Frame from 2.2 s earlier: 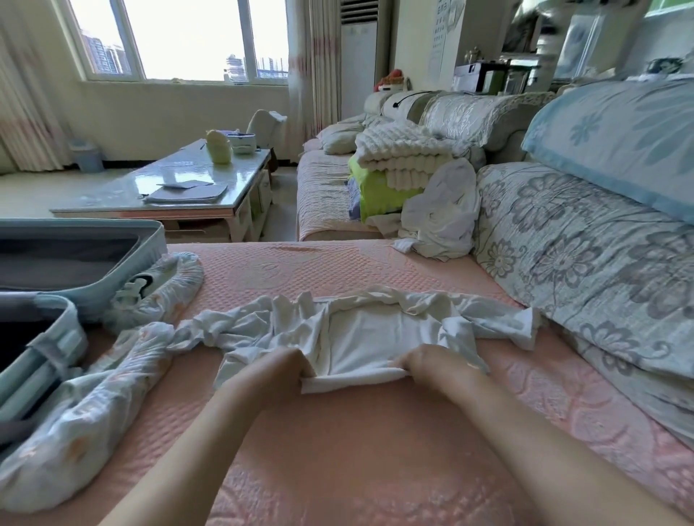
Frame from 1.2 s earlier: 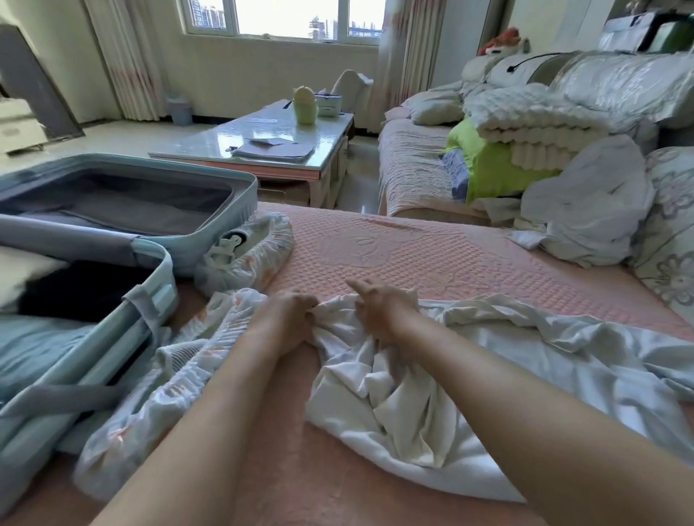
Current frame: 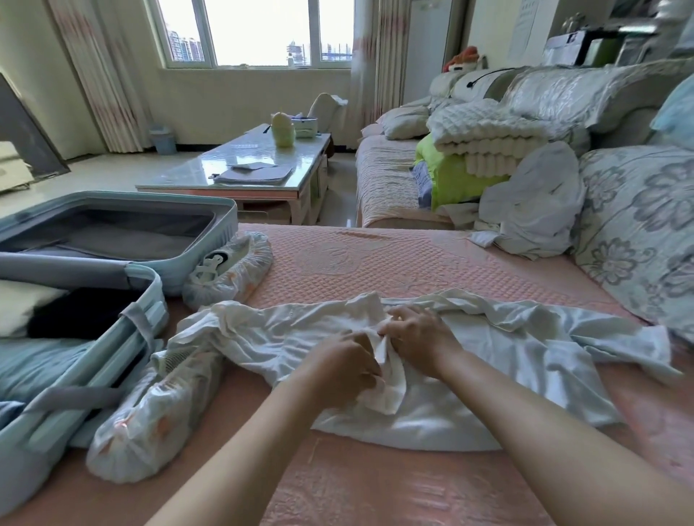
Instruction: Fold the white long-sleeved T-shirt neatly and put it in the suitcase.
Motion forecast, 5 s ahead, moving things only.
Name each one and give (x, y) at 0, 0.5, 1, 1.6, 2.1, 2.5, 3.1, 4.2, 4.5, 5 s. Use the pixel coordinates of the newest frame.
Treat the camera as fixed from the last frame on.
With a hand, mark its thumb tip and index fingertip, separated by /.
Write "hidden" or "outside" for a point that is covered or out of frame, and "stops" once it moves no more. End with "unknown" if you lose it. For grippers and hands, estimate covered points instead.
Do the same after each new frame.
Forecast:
white long-sleeved T-shirt: (439, 380) (438, 356) (432, 350) (424, 362) (434, 366) (426, 374) (413, 368) (432, 368) (452, 379) (447, 351)
left hand: (380, 380)/(388, 369) (296, 288)/(298, 264) (290, 345)/(277, 341) (282, 384)/(286, 387) (266, 376)/(260, 373) (336, 412)/(349, 374) (503, 402)/(507, 371) (437, 297)/(438, 295) (482, 307)/(486, 301) (631, 377)/(604, 355)
right hand: (392, 334)/(379, 331) (370, 321)/(357, 293) (347, 360)/(340, 334) (354, 410)/(353, 408) (362, 383)/(370, 391) (374, 411)/(360, 397) (596, 376)/(607, 373) (556, 295)/(549, 297) (528, 330)/(513, 314) (596, 347)/(580, 319)

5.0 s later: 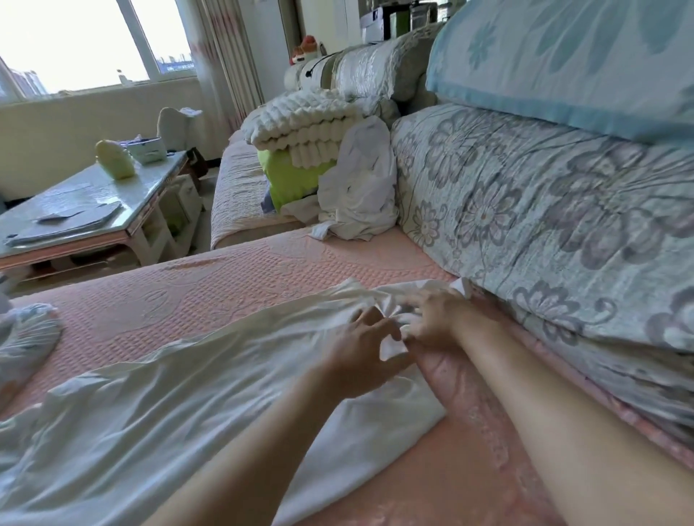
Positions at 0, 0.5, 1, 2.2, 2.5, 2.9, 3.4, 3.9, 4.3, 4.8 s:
white long-sleeved T-shirt: (244, 390) (206, 416) (127, 462) (166, 457) (161, 460) (104, 487) (92, 480) (106, 467) (142, 465) (138, 485)
left hand: (415, 353)/(402, 333) (358, 363)/(377, 361) outside (18, 403)/(28, 384) (136, 442)/(138, 412) outside/(24, 443) outside/(205, 495) (181, 468)/(178, 486) (150, 463)/(165, 426) (3, 443)/(8, 448)
right hand: (402, 324)/(389, 297) (441, 301)/(420, 295) (145, 410)/(100, 357) (219, 356)/(207, 322) (213, 401)/(210, 371) outside/(160, 437) (262, 511)/(220, 432) (226, 450)/(231, 451) (177, 451)/(180, 417) (113, 426)/(111, 401)

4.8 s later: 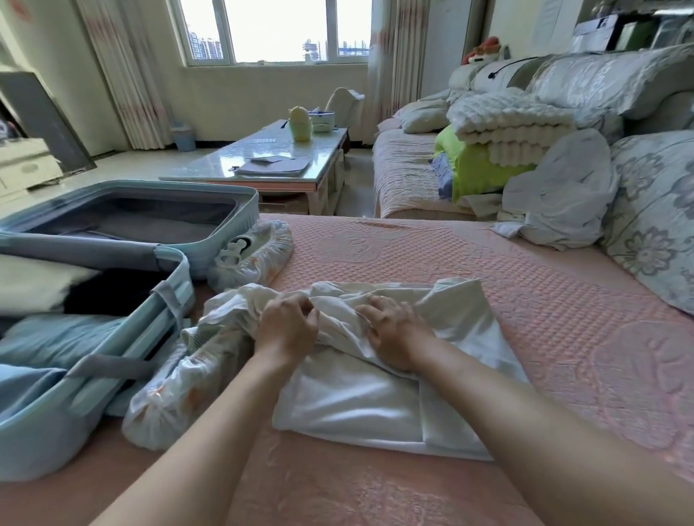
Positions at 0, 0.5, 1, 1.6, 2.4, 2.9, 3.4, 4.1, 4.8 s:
white long-sleeved T-shirt: (380, 374) (377, 373) (377, 369) (380, 368) (395, 355) (405, 370) (468, 366) (473, 354) (473, 372)
left hand: (313, 305)/(309, 310) (309, 303)/(310, 306) (299, 302)/(318, 288) (305, 285)/(326, 268) (246, 312)/(255, 284) (366, 280)/(377, 265) (452, 386)/(445, 334) (419, 327)/(411, 353) (441, 302)/(457, 305)
right hand: (366, 324)/(357, 306) (363, 330)/(359, 304) (363, 313)/(356, 301) (373, 300)/(365, 285) (304, 357)/(302, 329) (372, 304)/(389, 247) (516, 317)/(520, 292) (450, 360)/(455, 368) (520, 316)/(498, 313)

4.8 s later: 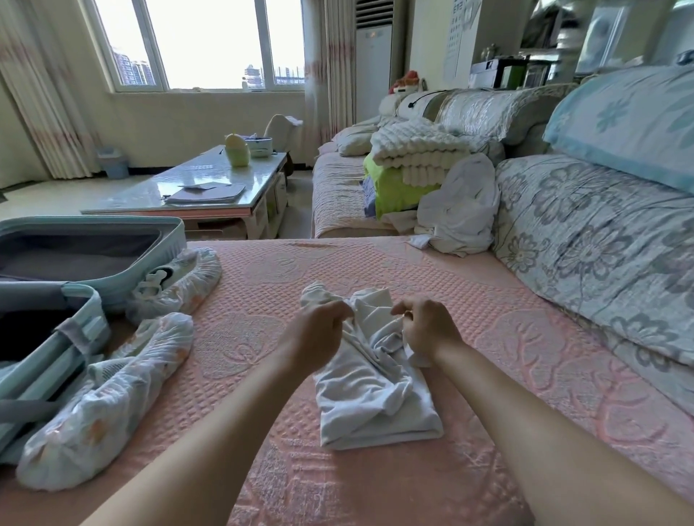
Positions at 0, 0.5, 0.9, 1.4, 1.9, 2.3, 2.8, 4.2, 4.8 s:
white long-sleeved T-shirt: (371, 369) (371, 371) (377, 374) (381, 371) (375, 358) (374, 351) (372, 397) (397, 381) (376, 378)
left hand: (338, 311)/(354, 312) (330, 286)/(327, 290) (362, 311)/(357, 295) (373, 348)/(370, 321) (348, 406)/(352, 402) (347, 417)/(353, 419) (376, 364)/(384, 372) (432, 321)/(434, 323) (536, 389)/(524, 366)
right hand: (407, 316)/(392, 315) (399, 293)/(402, 300) (403, 303)/(391, 288) (400, 352)/(385, 343) (404, 375)/(395, 385) (404, 414)/(387, 397) (452, 335)/(462, 335) (494, 326)/(501, 327) (497, 350)/(492, 331)

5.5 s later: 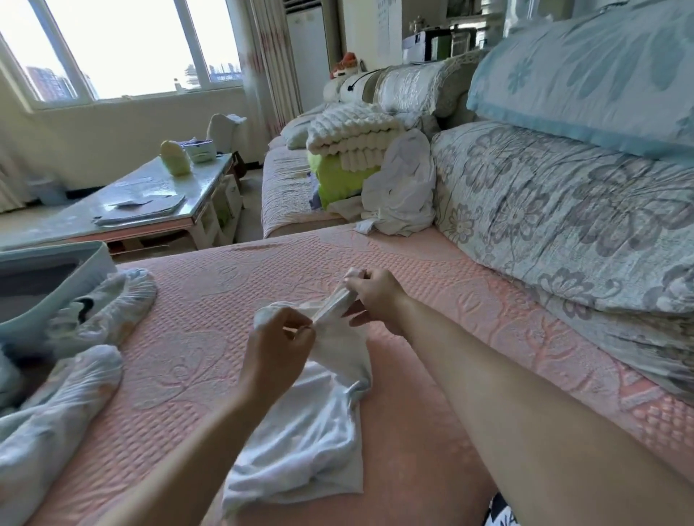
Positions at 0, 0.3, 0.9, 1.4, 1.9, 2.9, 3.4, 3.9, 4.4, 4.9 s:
white long-sleeved T-shirt: (309, 396) (298, 399) (300, 402) (305, 402) (301, 403) (281, 402) (276, 370) (296, 347) (289, 354) (280, 350)
left hand: (309, 331)/(313, 330) (241, 377)/(238, 392) (252, 380)/(225, 348) (268, 339)/(271, 324) (243, 317)/(245, 313) (276, 491)/(275, 384) (242, 409)/(248, 408) (298, 376)/(303, 358) (283, 361)/(285, 336) (261, 377)/(257, 358)
right hand: (347, 281)/(345, 288) (306, 307)/(292, 295) (286, 360)/(292, 322) (313, 326)/(312, 301) (307, 334)/(297, 318) (286, 455)/(276, 381) (326, 394)/(323, 401) (321, 323)/(329, 330) (298, 390)/(304, 339) (309, 363)/(304, 356)

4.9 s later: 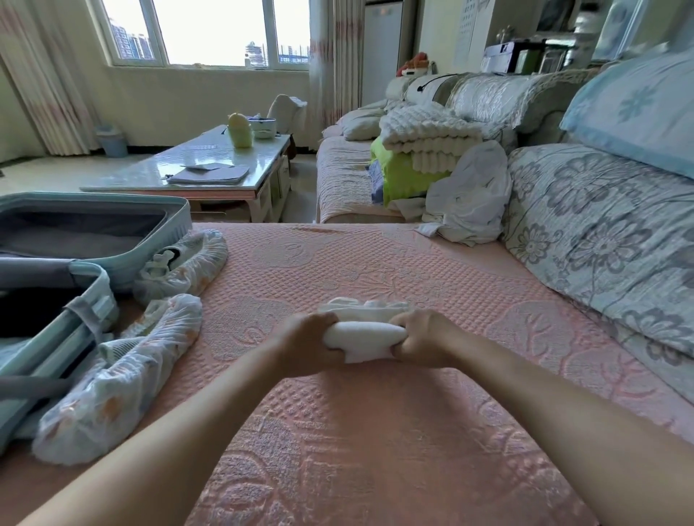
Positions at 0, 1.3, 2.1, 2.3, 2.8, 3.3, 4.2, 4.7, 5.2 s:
white long-sleeved T-shirt: (364, 332) (357, 332) (339, 359) (336, 359) (342, 347) (273, 369) (302, 376) (98, 290) outside
left hand: (345, 353)/(340, 334) (343, 312)/(341, 292) (320, 340)/(312, 312) (334, 325)/(328, 316) (317, 320)/(319, 302) (217, 359)/(252, 331) (289, 404)/(295, 353) (70, 316)/(83, 282) outside
right hand: (394, 350)/(382, 342) (371, 326)/(368, 300) (338, 335)/(337, 304) (339, 340)/(341, 306) (335, 334)/(338, 307) (296, 373)/(281, 343) (322, 379)/(301, 344) (151, 285)/(108, 264) outside

